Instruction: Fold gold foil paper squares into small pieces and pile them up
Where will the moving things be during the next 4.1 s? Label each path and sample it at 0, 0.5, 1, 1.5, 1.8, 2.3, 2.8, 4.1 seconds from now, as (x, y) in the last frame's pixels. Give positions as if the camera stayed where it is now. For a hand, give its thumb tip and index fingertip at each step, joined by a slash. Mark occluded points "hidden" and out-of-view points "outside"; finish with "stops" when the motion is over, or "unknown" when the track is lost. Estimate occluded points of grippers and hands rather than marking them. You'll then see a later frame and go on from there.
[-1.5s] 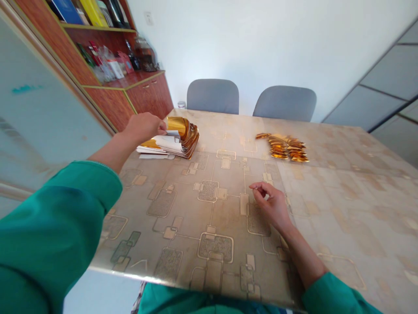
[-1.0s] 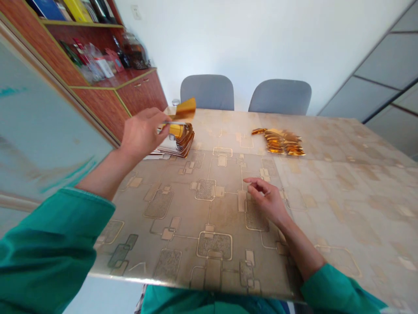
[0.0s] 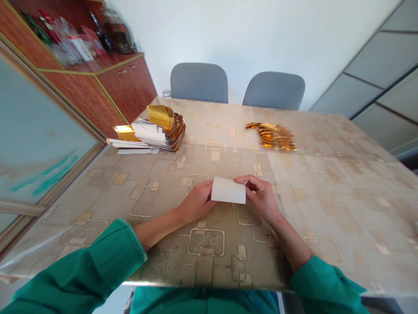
left hand: (224, 196)/(229, 189) (213, 187)/(216, 169) (215, 194)/(222, 192) (216, 198)/(219, 197) (218, 194)/(223, 190) (228, 221)/(233, 195) (228, 219)/(233, 195) (227, 218)/(233, 200)
right hand: (239, 185)/(236, 185) (237, 195)/(230, 197) (235, 200)/(233, 204) (236, 191)/(234, 184) (236, 191)/(233, 181) (238, 186)/(240, 191) (237, 183)/(240, 189) (238, 182)/(240, 184)

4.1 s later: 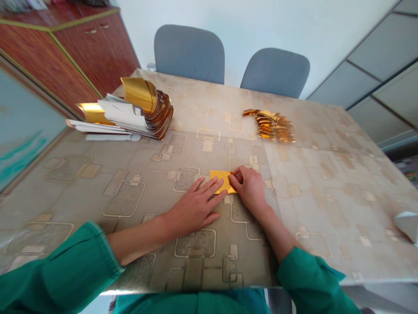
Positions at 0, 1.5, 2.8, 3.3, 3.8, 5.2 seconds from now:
left hand: (219, 214)/(226, 194) (205, 210)/(212, 194) (215, 191)/(213, 192) (219, 194)/(215, 192) (214, 188)/(210, 191) (214, 192)/(214, 188)
right hand: (232, 175)/(234, 178) (230, 199)/(226, 194) (229, 194)/(228, 191) (229, 191)/(227, 191) (235, 191)/(237, 196) (231, 190)/(231, 192)

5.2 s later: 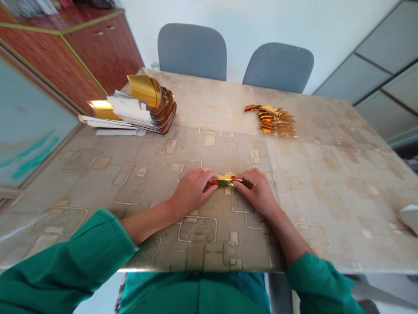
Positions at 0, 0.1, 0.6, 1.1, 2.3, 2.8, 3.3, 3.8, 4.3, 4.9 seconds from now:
left hand: (216, 184)/(216, 181) (216, 185)/(215, 181) (216, 185)/(216, 179) (225, 200)/(230, 188) (228, 211)/(230, 188) (226, 210)/(228, 189) (215, 198)/(216, 186) (222, 206)/(224, 190) (214, 203)/(219, 189) (217, 202)/(223, 188)
right hand: (232, 182)/(232, 184) (232, 181)/(233, 183) (232, 178)/(232, 180) (232, 179)/(232, 181) (233, 177)/(234, 181) (232, 177)/(234, 180) (232, 177)/(234, 179) (233, 176)/(234, 179) (233, 176)/(234, 179) (233, 176)/(234, 174)

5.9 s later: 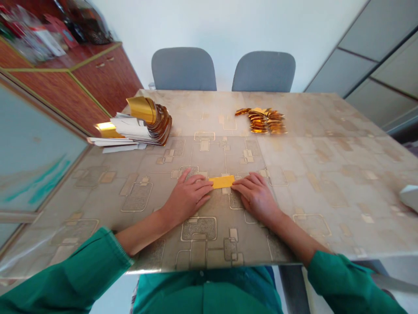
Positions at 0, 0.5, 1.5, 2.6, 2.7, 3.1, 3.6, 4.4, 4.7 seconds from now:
left hand: (210, 194)/(214, 190) (214, 184)/(214, 186) (216, 187)/(216, 188) (215, 182)/(213, 186) (215, 182)/(213, 186) (216, 186)/(216, 182) (213, 184)/(215, 174) (211, 184)/(209, 185) (211, 183)/(206, 184)
right hand: (238, 189)/(232, 189) (228, 187)/(228, 184) (229, 183)/(226, 181) (227, 187)/(228, 183) (229, 186)/(229, 183) (229, 182)/(225, 180) (229, 186)/(229, 189) (228, 183)/(229, 185) (227, 181)/(231, 185)

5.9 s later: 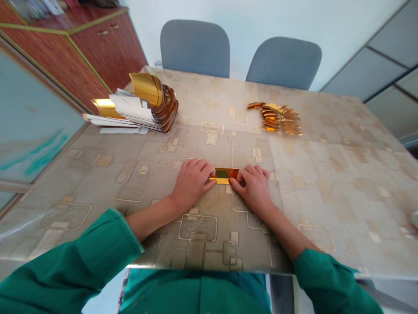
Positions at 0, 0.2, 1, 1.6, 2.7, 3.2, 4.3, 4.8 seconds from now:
left hand: (215, 178)/(212, 177) (220, 184)/(225, 181) (221, 192)/(226, 185) (212, 190)/(216, 186) (206, 190)/(216, 186) (217, 182)/(213, 184) (214, 180)/(214, 178) (207, 184)/(216, 179)
right hand: (232, 177)/(240, 185) (232, 177)/(241, 184) (229, 189)/(223, 184) (228, 194)/(224, 186) (234, 189)/(231, 189) (239, 178)/(239, 178) (238, 179)/(237, 179) (237, 184)/(228, 184)

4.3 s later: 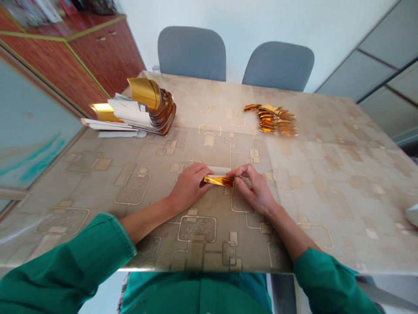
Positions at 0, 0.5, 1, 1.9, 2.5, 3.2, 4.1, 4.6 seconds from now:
gold foil paper sheet with white back: (219, 177) (222, 181) (221, 185) (222, 184) (224, 185) (223, 186) (223, 187) (227, 187)
left hand: (212, 181)/(212, 179) (206, 185)/(215, 180) (205, 186)/(214, 187) (214, 192)/(218, 188) (217, 194)/(221, 190) (215, 180)/(218, 170) (215, 189)/(219, 186) (223, 202)/(226, 195)
right hand: (236, 179)/(235, 179) (235, 185)/(226, 185) (240, 194)/(222, 187) (244, 183)/(233, 184) (233, 179)/(228, 166) (233, 177)/(232, 175) (228, 186)/(229, 184) (229, 180)/(228, 178)

